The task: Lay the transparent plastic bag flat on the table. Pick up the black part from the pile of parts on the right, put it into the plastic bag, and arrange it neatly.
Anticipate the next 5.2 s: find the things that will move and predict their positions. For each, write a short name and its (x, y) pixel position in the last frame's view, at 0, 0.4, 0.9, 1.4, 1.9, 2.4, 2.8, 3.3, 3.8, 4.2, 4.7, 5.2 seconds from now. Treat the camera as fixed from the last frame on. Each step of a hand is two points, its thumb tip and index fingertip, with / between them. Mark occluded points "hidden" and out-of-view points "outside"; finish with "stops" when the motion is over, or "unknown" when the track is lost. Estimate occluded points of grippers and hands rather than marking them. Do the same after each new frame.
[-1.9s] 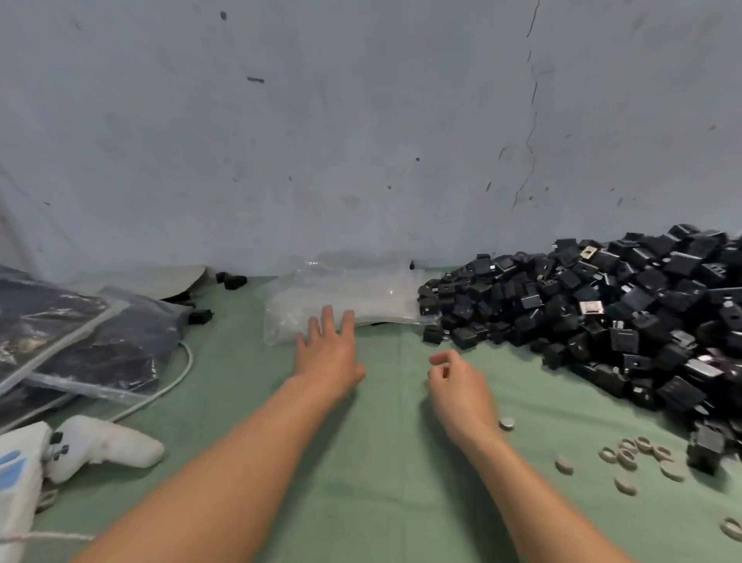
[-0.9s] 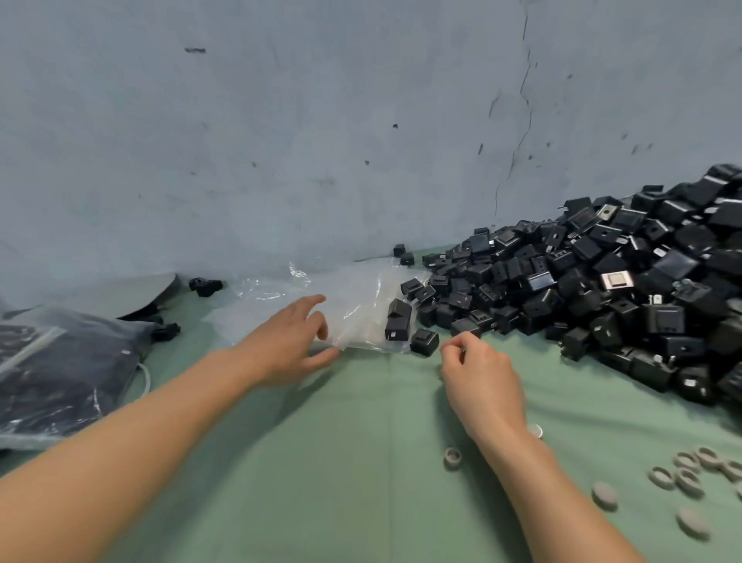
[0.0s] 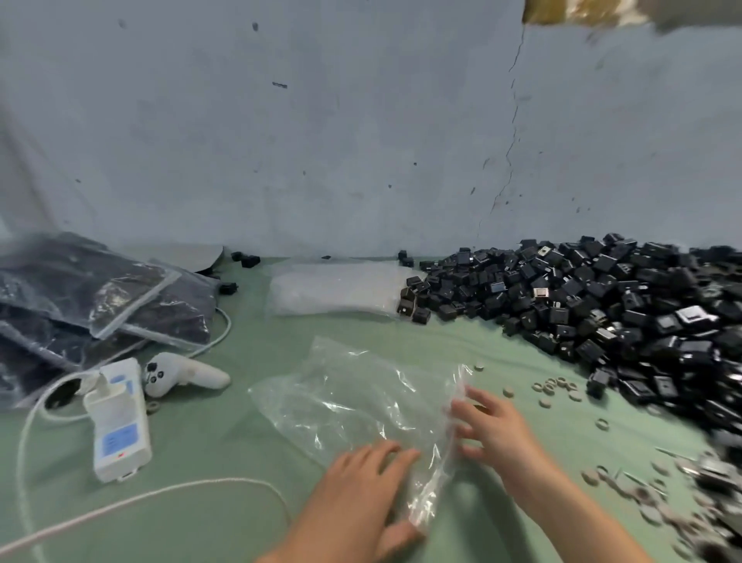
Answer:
transparent zip bag: (365, 412) (409, 453) (438, 463) (401, 459) (382, 486) (382, 474) (377, 477) (381, 476) (353, 466) (348, 436) (342, 441) (344, 442)
left hand: (425, 519)/(424, 441) (280, 422)/(264, 412) (322, 420)/(332, 422) (269, 434)/(279, 424) (249, 450)/(252, 419) (357, 451)/(357, 411) (362, 422)/(360, 377) (323, 423)/(321, 397) (484, 519)/(457, 450) (427, 510)/(430, 451) (423, 516)/(425, 456) (415, 491)/(423, 461)
right hand: (447, 409)/(450, 395) (506, 449)/(512, 412) (436, 343)/(433, 338) (380, 345)/(380, 356) (388, 341)/(389, 326) (432, 446)/(448, 406) (434, 428)/(436, 386) (437, 434)/(436, 394) (680, 486)/(714, 465) (647, 461)/(664, 419) (689, 538)/outside (677, 504)/(693, 488)

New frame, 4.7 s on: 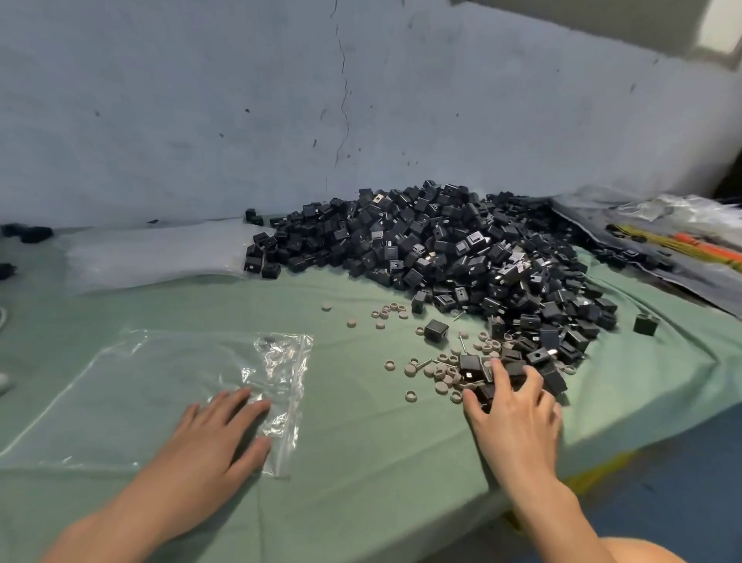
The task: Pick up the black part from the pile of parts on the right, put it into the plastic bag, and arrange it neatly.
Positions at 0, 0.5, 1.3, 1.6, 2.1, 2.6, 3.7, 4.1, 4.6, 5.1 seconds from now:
transparent zip bag: (168, 400) (170, 401) (169, 384) (160, 379) (177, 377) (174, 380) (167, 381) (167, 377) (169, 371) (161, 377)
left hand: (262, 441)/(272, 394) (255, 423)/(268, 398) (254, 403)/(250, 410) (238, 403)/(235, 409) (255, 407)/(252, 413) (251, 420)/(246, 426) (233, 433)/(229, 437) (229, 435)/(224, 438) (236, 423)/(232, 433) (229, 423)/(224, 431)
right hand: (466, 391)/(497, 362) (461, 371)/(471, 358) (421, 334)/(433, 337) (389, 324)/(396, 323) (430, 337)/(439, 336) (412, 349)/(403, 337) (420, 375)/(426, 361) (431, 334)/(441, 351) (371, 337)/(380, 328) (379, 323)/(388, 310)

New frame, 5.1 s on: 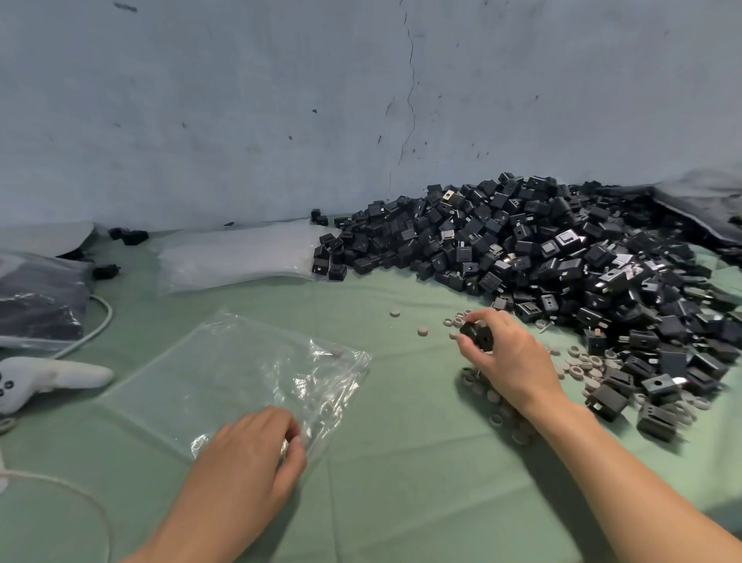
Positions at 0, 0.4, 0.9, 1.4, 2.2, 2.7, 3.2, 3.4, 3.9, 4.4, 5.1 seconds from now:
transparent zip bag: (240, 385) (239, 386) (258, 382) (249, 385) (299, 372) (307, 366) (309, 382) (312, 378) (308, 381) (300, 375) (313, 433)
black plastic part: hidden hidden (540, 383) (540, 383) (540, 383) (540, 383) (540, 383) (528, 374) (501, 351) (286, 452) (282, 425)
black plastic part: hidden hidden (403, 383) (373, 433) (393, 391) (374, 380) (353, 366) stops
black plastic part: hidden hidden hidden hidden (366, 437) (353, 400) (299, 423) (291, 423) (285, 418) hidden hidden
left hand: (304, 438)/(299, 446) (304, 435)/(298, 445) (311, 427)/(308, 432) (333, 443)/(329, 444) (310, 431)/(308, 431) (349, 474)/(352, 453) (286, 483)/(262, 486) (291, 466)/(292, 467) (332, 464)/(344, 468) (318, 464)/(320, 436) (311, 449)/(308, 385)
right hand: (457, 335)/(467, 321) (453, 356)/(460, 336) (363, 392)/(365, 388) (338, 389)/(336, 396) (360, 373)/(378, 357) (378, 359)/(357, 368) (372, 404)/(376, 429) (514, 364)/(516, 329) (500, 359)/(493, 324) (322, 457)/(317, 358) (249, 526)/(238, 490)

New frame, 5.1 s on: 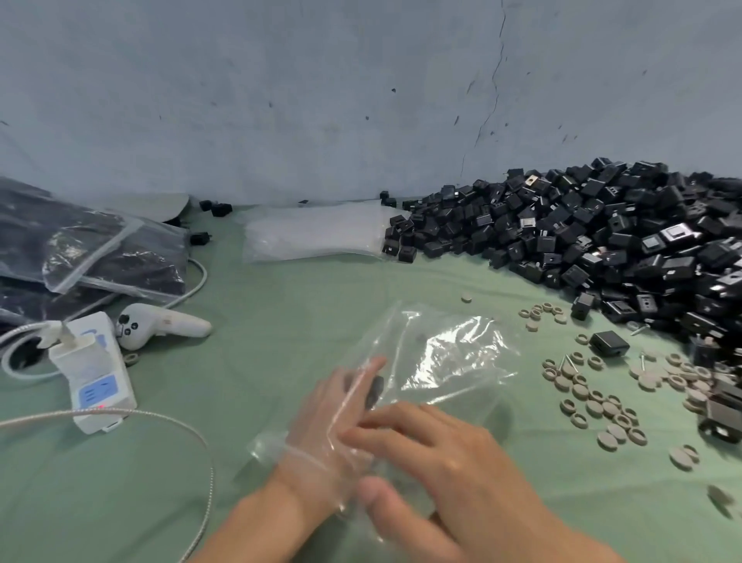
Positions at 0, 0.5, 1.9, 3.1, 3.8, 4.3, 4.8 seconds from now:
transparent zip bag: (400, 400) (392, 435) (399, 426) (384, 417) (378, 422) (365, 427) (364, 426)
black plastic part: (371, 389) (380, 387) (402, 348) (395, 335) (394, 333) (394, 329) (389, 329)
left hand: (391, 417)/(388, 357) (385, 430)/(403, 393) (412, 390)/(418, 377) (409, 376)/(406, 354) (408, 369)/(401, 339) (396, 364)/(396, 340) (400, 361)/(386, 334)
right hand: (355, 471)/(338, 439) (428, 376)/(416, 355) (407, 385)/(380, 354) (439, 340)/(429, 318) (452, 314)/(444, 294) (418, 349)/(406, 326) (416, 358)/(395, 323)

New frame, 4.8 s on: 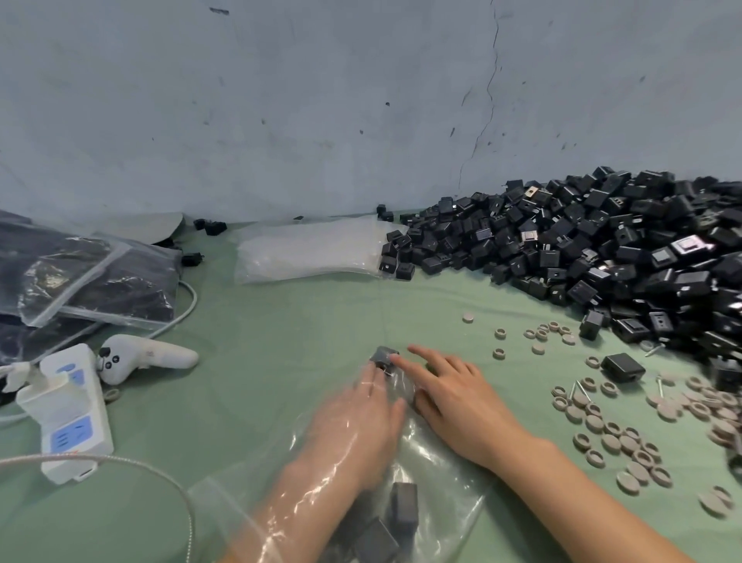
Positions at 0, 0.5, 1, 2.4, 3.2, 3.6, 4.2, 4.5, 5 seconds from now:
transparent zip bag: (359, 467) (351, 481) (354, 477) (352, 471) stops
black plastic part: (405, 506) (405, 506) (378, 460) (398, 364) stops
black plastic part: (374, 542) (374, 542) (374, 542) hidden (401, 428) (436, 441) (426, 377) stops
black plastic part: hidden hidden hidden (369, 547) (369, 547) (369, 547) (369, 547) (369, 547) (397, 474)
left hand: (397, 393)/(383, 361) (389, 470)/(394, 435) (411, 452)/(407, 434) (421, 401)/(414, 354) (396, 437)/(410, 435) (402, 449)/(409, 445) (436, 419)/(439, 384) (413, 404)/(422, 383) (413, 477)/(419, 426)
right hand: (415, 388)/(392, 350) (411, 388)/(381, 359) (434, 372)/(407, 350) (442, 381)/(418, 367) (443, 382)/(421, 372) (447, 381)/(422, 373) (452, 378)/(448, 385) (449, 386)/(441, 396) (448, 383)/(436, 390)

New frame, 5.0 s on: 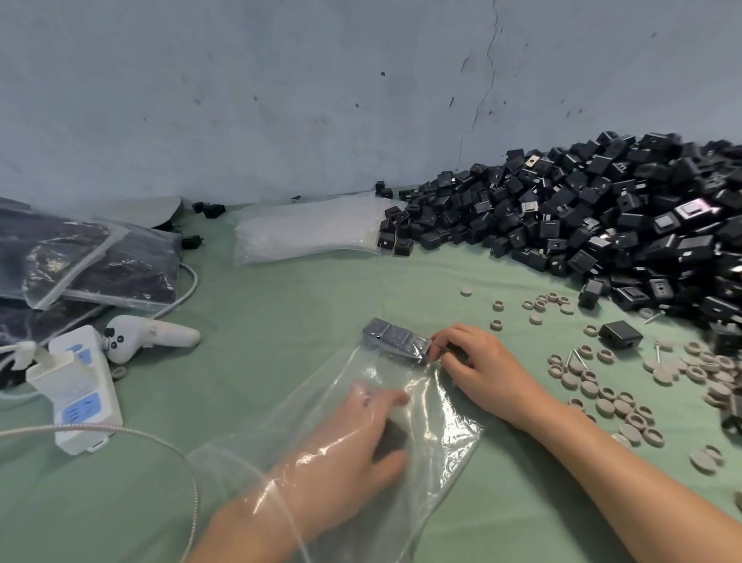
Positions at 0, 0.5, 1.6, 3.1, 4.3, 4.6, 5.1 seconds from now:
black plastic part: (392, 439) (412, 402) (439, 375) (433, 356) stops
black plastic part: hidden (282, 473) (282, 473) (371, 434) (467, 387) (468, 387) (470, 366)
left hand: (407, 441)/(414, 394) (425, 413)/(417, 383) (440, 408)/(440, 396) (381, 452)/(396, 414) (457, 415)/(467, 386) (467, 419)/(465, 410) (475, 406)/(469, 366)
right hand: (444, 354)/(433, 361) (443, 355)/(434, 361) (463, 333)/(449, 340) (454, 327)/(458, 371) (476, 331)/(463, 322) (488, 319)/(475, 323) (489, 318)/(485, 341)

